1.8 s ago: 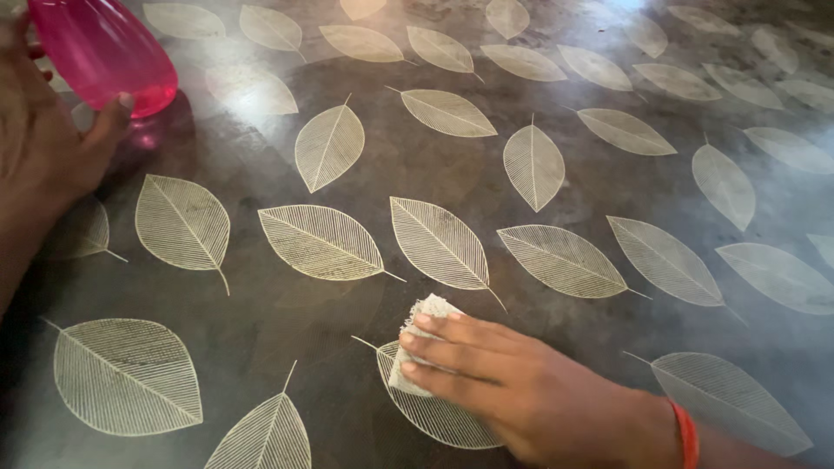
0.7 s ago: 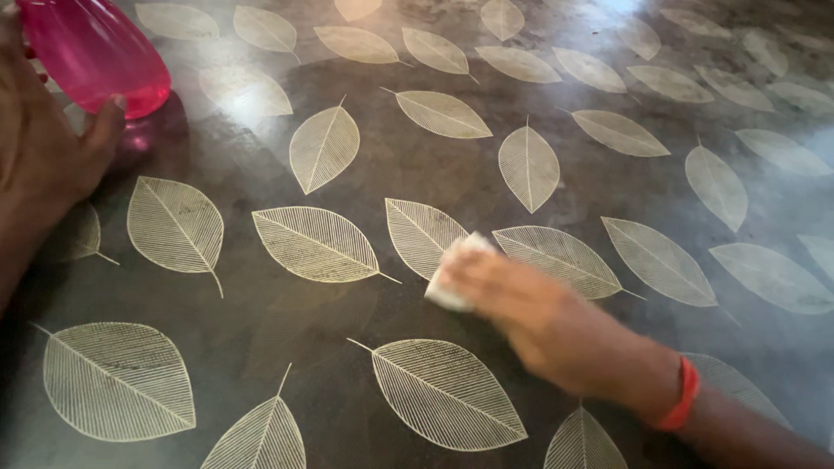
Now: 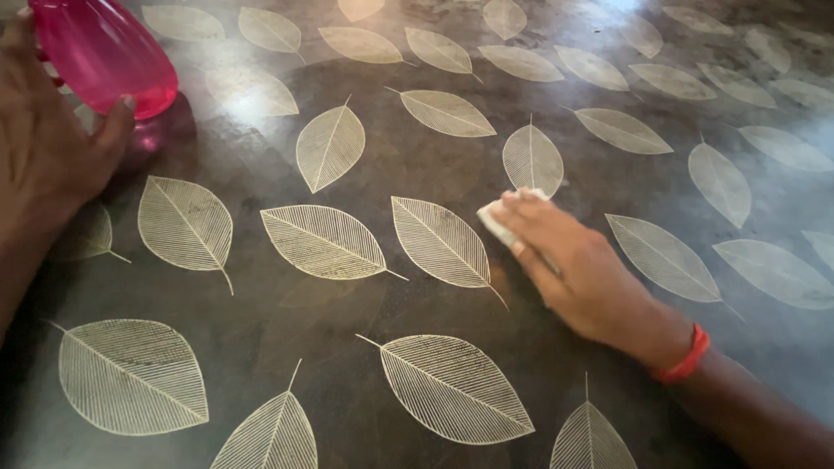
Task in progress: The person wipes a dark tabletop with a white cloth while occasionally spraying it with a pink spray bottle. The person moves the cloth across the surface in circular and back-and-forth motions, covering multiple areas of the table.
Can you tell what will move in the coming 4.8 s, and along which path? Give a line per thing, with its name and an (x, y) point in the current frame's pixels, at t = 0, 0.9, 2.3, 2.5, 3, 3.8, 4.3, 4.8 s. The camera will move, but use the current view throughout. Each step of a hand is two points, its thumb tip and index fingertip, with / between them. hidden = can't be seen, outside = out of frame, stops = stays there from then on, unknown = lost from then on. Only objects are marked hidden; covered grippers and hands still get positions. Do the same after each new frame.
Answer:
white cloth: (508, 215) (441, 259) (410, 179) (357, 204) (344, 207) (362, 185) (315, 194) (330, 155)
left hand: (118, 111)/(27, 32) (129, 113)/(26, 30) (131, 114)/(17, 24) (132, 114)/(17, 21) (133, 113)/(18, 21) (138, 116)/(23, 23) (141, 110)/(27, 22) (144, 111)/(26, 27)
right hand: (517, 245)/(493, 204) (467, 300)/(424, 270) (410, 210)/(388, 176) (375, 247)/(334, 216) (356, 251)/(322, 223) (367, 213)/(346, 190) (342, 224)/(294, 207) (334, 178)/(310, 154)

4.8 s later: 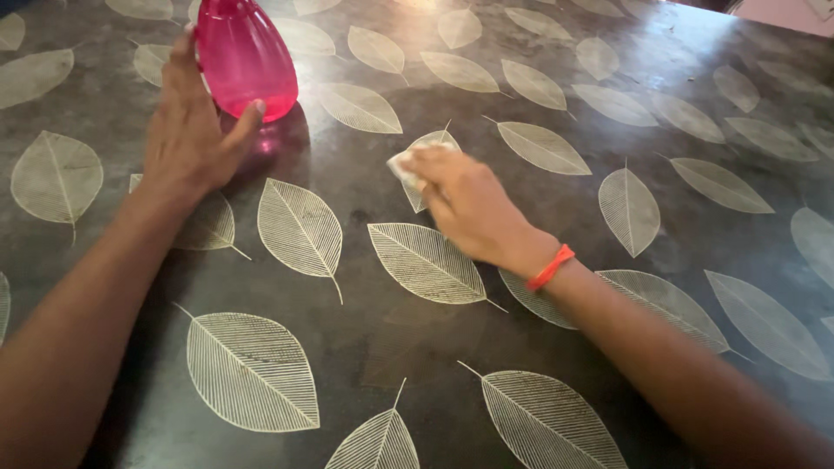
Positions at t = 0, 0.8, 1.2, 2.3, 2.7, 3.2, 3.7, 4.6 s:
white cloth: (420, 163) (448, 158) (340, 251) (229, 392) (197, 325) (241, 277) (253, 263) (227, 250)
left hand: (257, 109)/(183, 32) (241, 105)/(216, 52) (251, 129)/(214, 54) (254, 132)/(228, 154) (252, 132)/(226, 150) (252, 137)/(228, 157) (245, 135)/(218, 159) (258, 151)/(236, 156)
right hand: (421, 183)/(401, 160) (445, 182)/(430, 153) (364, 305)/(320, 266) (286, 444)/(208, 439) (227, 388)/(169, 350) (250, 341)/(214, 273) (278, 323)/(232, 267) (268, 292)/(201, 270)

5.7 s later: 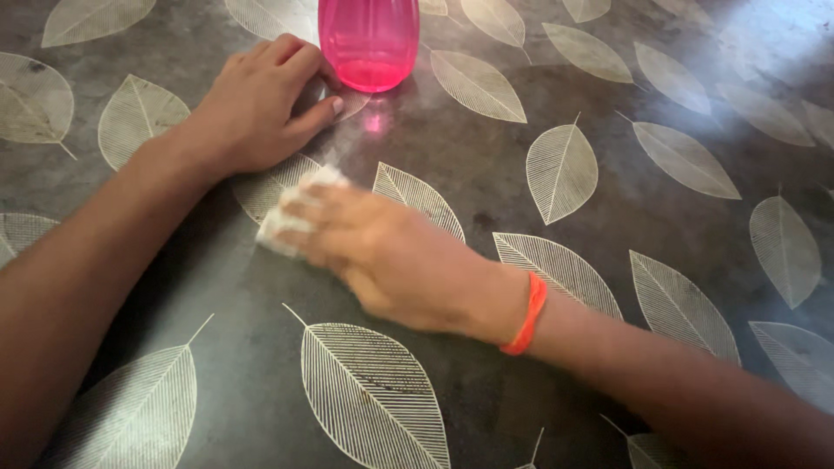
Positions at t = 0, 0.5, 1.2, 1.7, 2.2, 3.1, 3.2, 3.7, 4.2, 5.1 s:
white cloth: (298, 208) (297, 199) (254, 219) (259, 209) (272, 204) (320, 121) (326, 117) (332, 116) (323, 134) (345, 137)
left hand: (335, 109)/(320, 75) (336, 110)/(326, 86) (334, 108)/(327, 84) (331, 105)/(328, 85) (310, 95)/(321, 81) (282, 52)/(273, 79) (272, 34)/(258, 83) (258, 24)/(235, 71) (273, 37)/(243, 79) (325, 79)/(288, 102)
right hand: (339, 259)/(272, 236) (340, 249)/(275, 228) (293, 285)/(235, 249) (296, 263)/(236, 227) (304, 253)/(247, 222) (323, 152)/(301, 124) (325, 158)/(307, 121) (336, 140)/(306, 110) (339, 170)/(309, 142) (356, 172)/(325, 145)

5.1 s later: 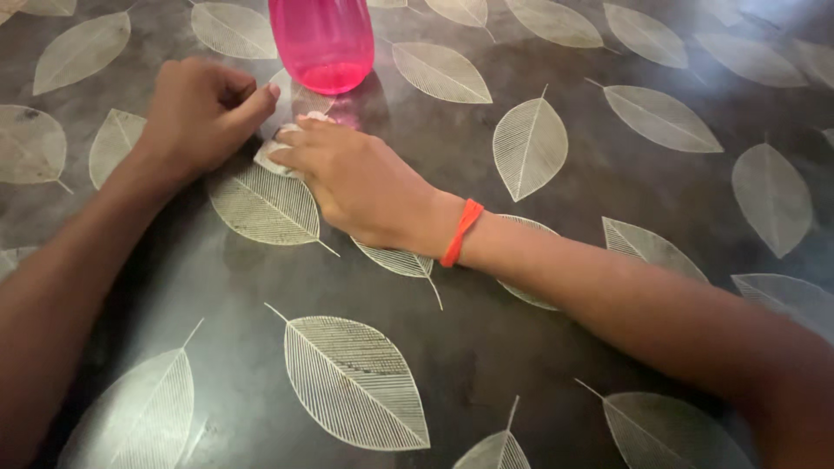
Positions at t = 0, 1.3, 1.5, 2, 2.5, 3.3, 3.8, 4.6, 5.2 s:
white cloth: (289, 143) (306, 124) (285, 170) (272, 187) (267, 194) (287, 177) (297, 146) (285, 139) (269, 180)
left hand: (270, 93)/(241, 121) (254, 90)/(233, 104) (258, 95)/(233, 109) (266, 99)/(238, 118) (272, 99)/(243, 121) (269, 97)/(231, 64) (266, 114)/(243, 68) (422, 263)/(434, 190) (268, 141)/(329, 114)
right hand: (306, 175)/(272, 155) (317, 143)/(292, 131) (304, 197)/(275, 186) (316, 210)/(262, 203) (289, 227)/(254, 209) (307, 206)/(277, 189) (303, 171)/(281, 154) (327, 232)/(279, 186) (302, 223)/(281, 209)

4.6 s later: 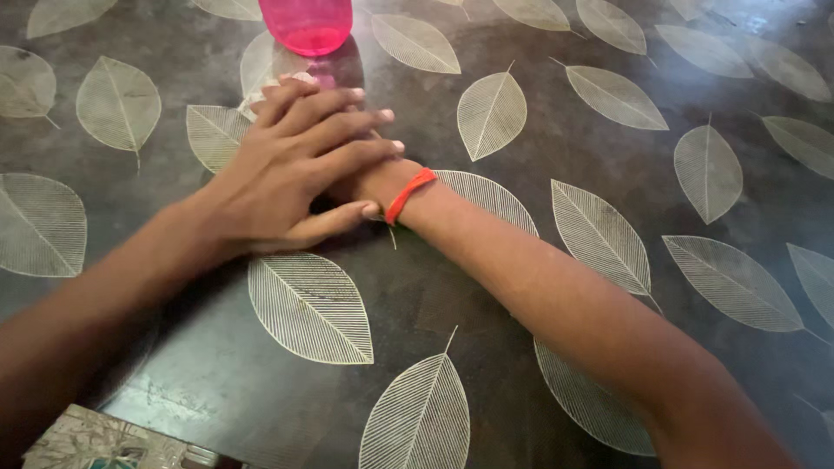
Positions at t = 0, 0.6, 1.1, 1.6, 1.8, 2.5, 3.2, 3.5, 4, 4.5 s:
white cloth: (267, 94) (244, 128) (259, 112) (271, 119) (271, 113) (329, 91) (432, 16) (441, 24) (457, 26) (408, 46)
pink spray bottle: (306, 21) (306, 21) (306, 21) (306, 21) (306, 21) (306, 21) (306, 21) (306, 21) (314, 9) outside
left hand: (376, 216)/(393, 146) (224, 68)/(299, 62) (235, 59)/(246, 62) (230, 64)/(234, 51) (233, 73)/(233, 57) (229, 89)/(225, 68) outside outside outside outside
right hand: (303, 191)/(258, 139) (273, 174)/(254, 159) (260, 141)/(244, 105) (260, 150)/(247, 132) (275, 157)/(249, 122) (346, 128)/(306, 93) (439, 39)/(413, 13) (450, 50)/(423, 23) (463, 50)/(442, 25) (418, 75)/(393, 56)

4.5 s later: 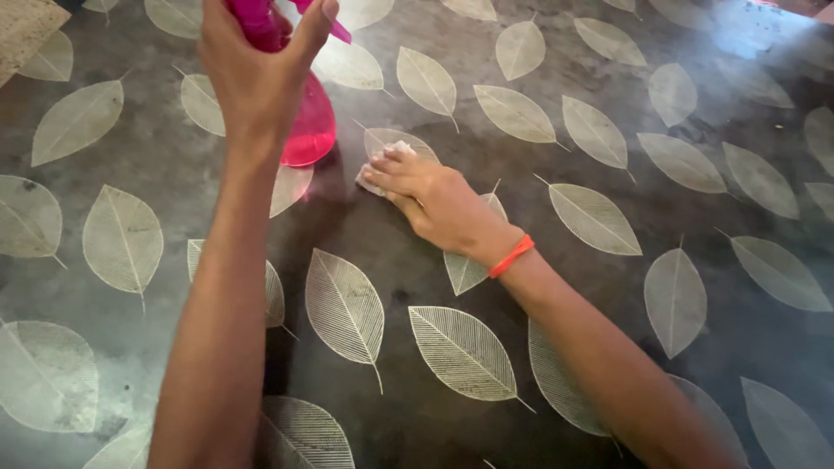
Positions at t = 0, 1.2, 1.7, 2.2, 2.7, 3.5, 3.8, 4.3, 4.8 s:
white cloth: (384, 168) (341, 154) (304, 187) (326, 155) (353, 142) (249, 158) (285, 193) (245, 170) (228, 236)
pink spray bottle: (302, 104) (274, 97) (324, 95) (344, 78) (341, 71) (319, 102) stops
left hand: (326, 3)/outside (299, 172)/(210, 89) (290, 193)/(287, 148) (168, 128)/(171, 123) (141, 119)/(166, 136) (106, 109)/(173, 151) (101, 112)/(166, 150) (114, 115)/(174, 151) (109, 114)/(170, 152)
right hand: (394, 195)/(369, 176) (347, 176)/(323, 158) (311, 222)/(300, 217) (333, 172)/(312, 151) (349, 167)/(334, 136) (229, 209)/(225, 158) (295, 233)/(268, 198) (210, 251)/(221, 165) (219, 323)/(210, 239)

